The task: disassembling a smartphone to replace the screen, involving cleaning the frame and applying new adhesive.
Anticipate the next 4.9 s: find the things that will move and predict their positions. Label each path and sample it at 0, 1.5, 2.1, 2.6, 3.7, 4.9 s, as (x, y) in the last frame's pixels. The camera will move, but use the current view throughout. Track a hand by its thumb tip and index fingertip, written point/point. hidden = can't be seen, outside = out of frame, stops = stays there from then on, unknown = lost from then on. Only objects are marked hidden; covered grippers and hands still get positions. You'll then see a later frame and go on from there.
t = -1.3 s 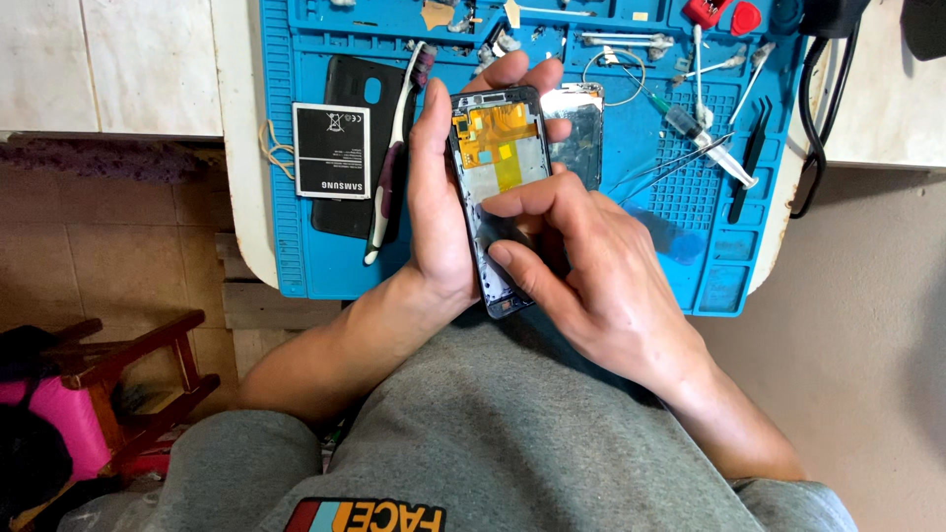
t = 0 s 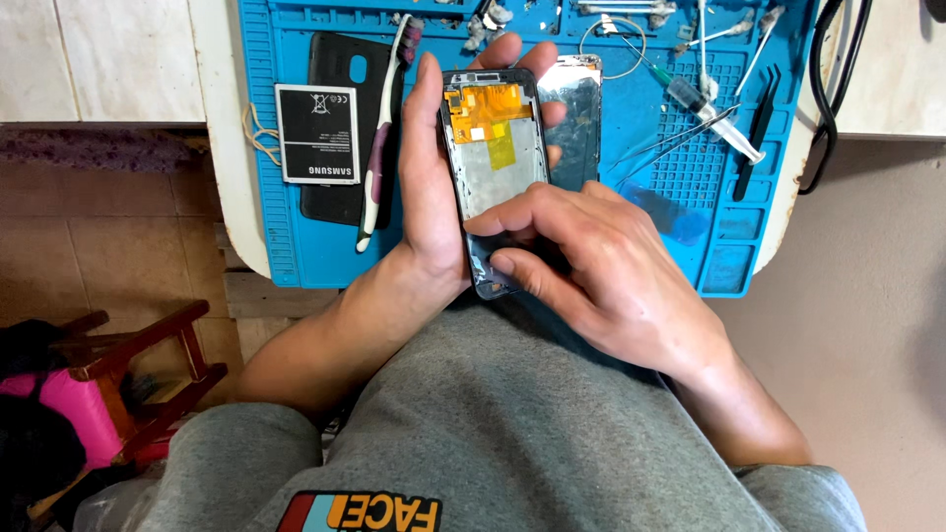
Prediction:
smartphone frame with orange flex cable: (498, 180) (485, 179) (476, 170) (471, 167) (469, 167) (477, 163)
thin flat metal pry tool: (495, 262) (508, 264) (506, 262) (503, 263) (502, 239) (496, 239)
left hand: (428, 65)/(515, 46) (404, 64)/(476, 40) (390, 60)/(463, 34) (387, 58)/(452, 29) (379, 61)/(457, 27) (412, 46)/(480, 38)
right hand: (495, 261)/(480, 238) (511, 238)/(514, 230) (509, 238)/(513, 228) (504, 239)/(510, 227) (512, 213)/(522, 203) (497, 213)/(507, 199)

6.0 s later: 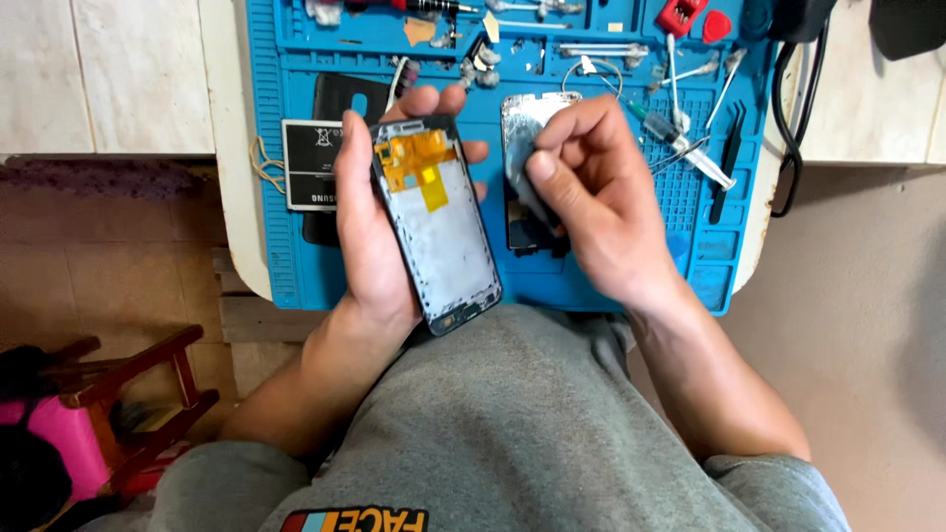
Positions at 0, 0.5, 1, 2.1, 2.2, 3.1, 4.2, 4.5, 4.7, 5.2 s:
smartphone frame with orange flex cable: (438, 225) (430, 225) (428, 212) (429, 200) (428, 201) (428, 215) (429, 217) (428, 220) (428, 219) (435, 224)
thin flat metal pry tool: (528, 174) (497, 100) (454, 34) (449, 22) (446, 18) (446, 38) (455, 43) (454, 32) (457, 30) (479, 46)
left hand: (347, 123)/(430, 101) (348, 113)/(446, 89) (358, 97)/(467, 70) (368, 85)/(464, 69) (365, 85)/(461, 69) (364, 104)/(459, 85) (369, 105)/(460, 81) (366, 111)/(459, 81) (366, 109)/(463, 82) (391, 120)/(478, 96)
right hand: (537, 158)/(549, 149) (505, 74)/(522, 65) (456, 6)/outside outside/(433, 23) outside outside/(420, 0) (456, 13)/(438, 21) (468, 20)/(490, 3) (479, 23)/(506, 1) (478, 48)/(489, 52)

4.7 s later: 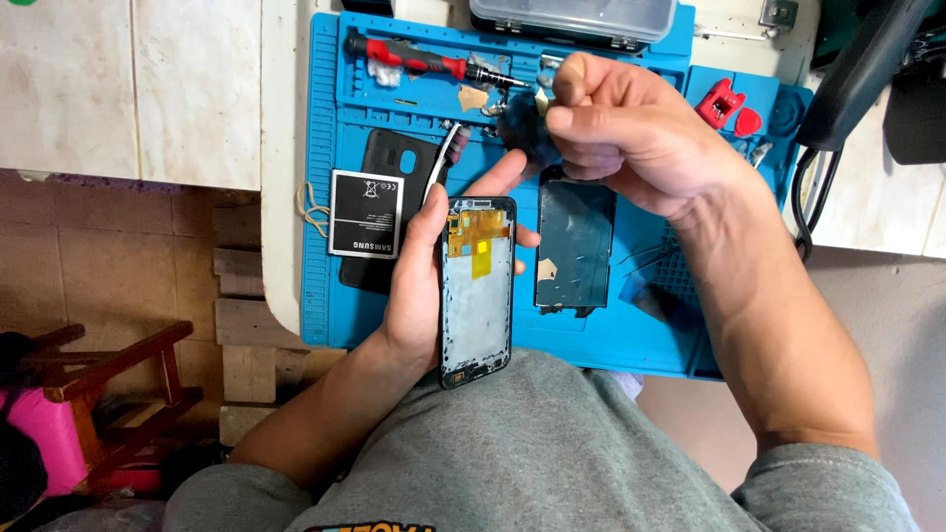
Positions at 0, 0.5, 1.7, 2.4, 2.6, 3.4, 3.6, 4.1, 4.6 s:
smartphone frame with orange flex cable: (477, 290) (485, 297) (466, 257) (468, 234) (466, 235) (452, 237) (435, 246) (400, 242) (432, 250)
thin flat metal pry tool: (529, 129) (543, 138) (548, 313) (579, 325) (561, 331) (566, 311) (591, 238) (546, 100) (620, 143)
left hand: (436, 190)/(519, 161) (460, 206)/(533, 178) (384, 174)/(465, 120) (376, 160)/(460, 106) (386, 167)/(455, 114) (372, 172)/(443, 112) (339, 171)/(418, 113) (293, 175)/(369, 113) (333, 171)/(418, 121)
right hand: (550, 126)/(579, 111) (543, 142)/(551, 143) (560, 307)/(553, 297) (516, 328)/(543, 289) (481, 349)/(500, 319) (500, 316)/(509, 312) (529, 238)/(535, 238) (507, 96)/(508, 102) (566, 122)/(586, 144)

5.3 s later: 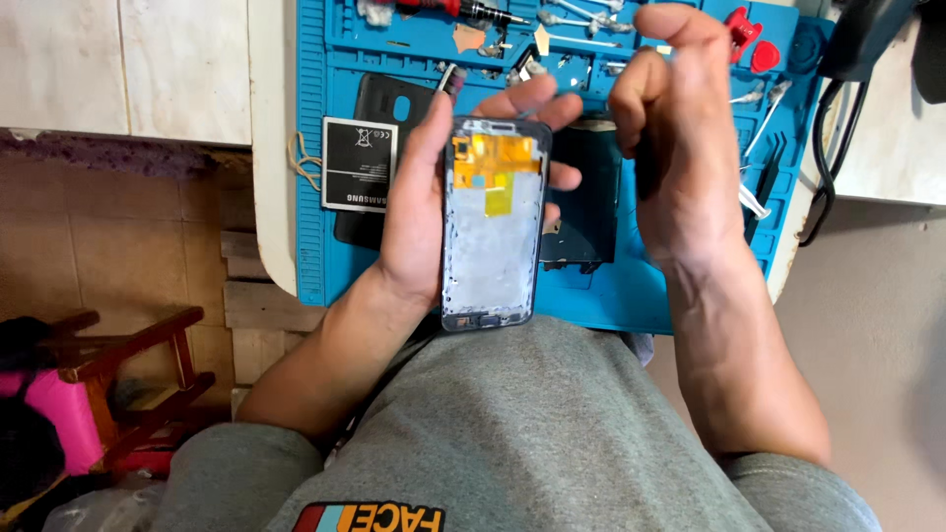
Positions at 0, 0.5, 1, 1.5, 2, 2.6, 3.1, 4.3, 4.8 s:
smartphone frame with orange flex cable: (495, 223) (525, 251) (522, 252) (502, 218) (479, 200) (476, 195) (480, 197) (485, 192) (486, 193)
thin flat metal pry tool: (646, 163) (646, 146) (630, 109) (643, 151) (505, 270) (497, 277) stops
left hand: (443, 97)/(552, 87) (543, 150)/(628, 144) (545, 157)/(615, 121) (453, 94)/(566, 69) (399, 98)/(497, 58) (413, 100)/(488, 75) (430, 94)/(497, 76) stops
right hand: (693, 65)/(644, 32) (835, 56)/outside (694, 41)/outside (655, 133)/(666, 141) (493, 274)/(527, 289) (489, 267)/(529, 294) (488, 264)/(525, 287) (492, 264)/(525, 284) (498, 265)/(527, 287)

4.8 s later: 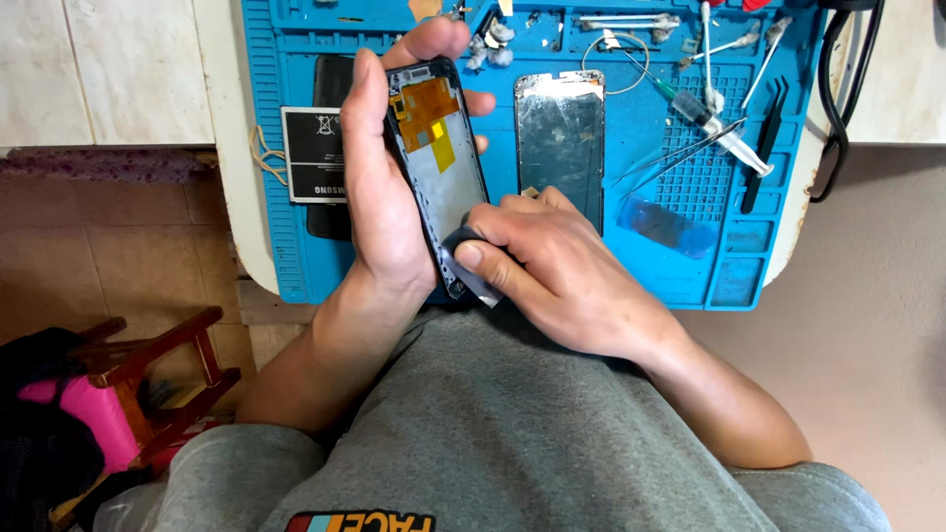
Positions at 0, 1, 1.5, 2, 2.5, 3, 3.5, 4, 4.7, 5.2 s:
smartphone frame with orange flex cable: (442, 174) (445, 170) (437, 162) (443, 182) (447, 187) (453, 192) (454, 187) (417, 189) (360, 196) (401, 212)
thin flat metal pry tool: (469, 263) (477, 267) (505, 269) (476, 268) (482, 268) (499, 265) (505, 259) (519, 207) (487, 0) outside
left hand: (362, 70)/(445, 41) (358, 70)/(443, 24) (316, 68)/(417, 11) (373, 75)/(442, 51) (407, 65)/(446, 59) (434, 68)/(444, 55) (437, 59)/(431, 45) (345, 66)/(407, 46) (264, 84)/(327, 55) (329, 100)/(388, 79)
right hand: (463, 251)/(501, 272) (470, 254)/(513, 280) (498, 260)/(536, 295) (465, 258)/(517, 283) (479, 253)/(517, 284) (490, 244)/(520, 288) (493, 237)/(517, 274) (517, 186)/(509, 208) outside outside/(488, 1)

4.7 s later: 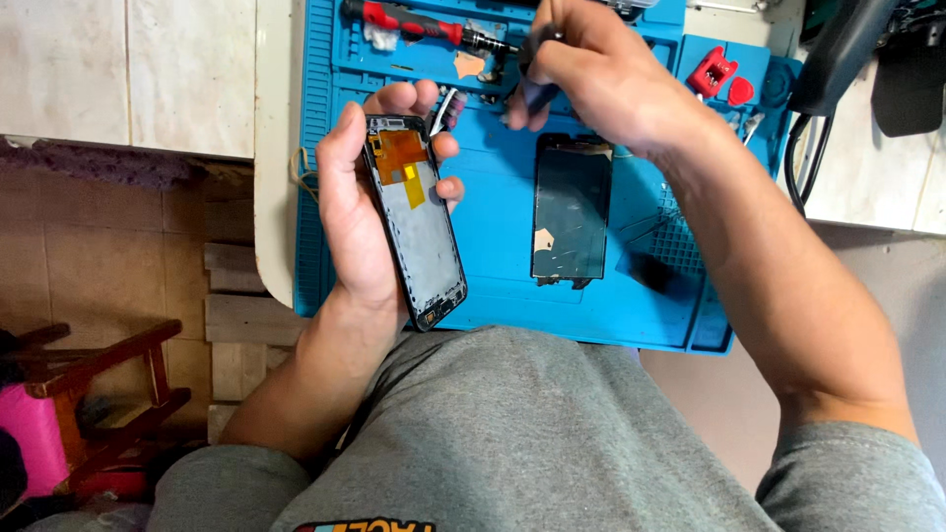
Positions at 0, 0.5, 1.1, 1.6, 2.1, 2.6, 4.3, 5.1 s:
smartphone frame with orange flex cable: (415, 220) (449, 239) (455, 239) (472, 223) (471, 223) (469, 219) (427, 219) (478, 229)
thin flat metal pry tool: (538, 71) (521, 35) (536, 46) (554, 265) (523, 268) (527, 255) (539, 60) (639, 186)
left hand: (351, 116)/(407, 99) (401, 136)/(454, 124) (411, 136)/(468, 125) (431, 129)/(485, 101) (467, 141)/(494, 111) (453, 129)/(486, 102) (354, 125)/(412, 103) (412, 118)/(510, 68)
right hand: (536, 67)/(533, 65) (535, 46)/(533, 69) (521, 60)/(530, 36) (502, 293)/(505, 283) (475, 298)/(485, 293) (486, 281)/(489, 281) (506, 65)/(514, 53) (588, 188)/(608, 194)

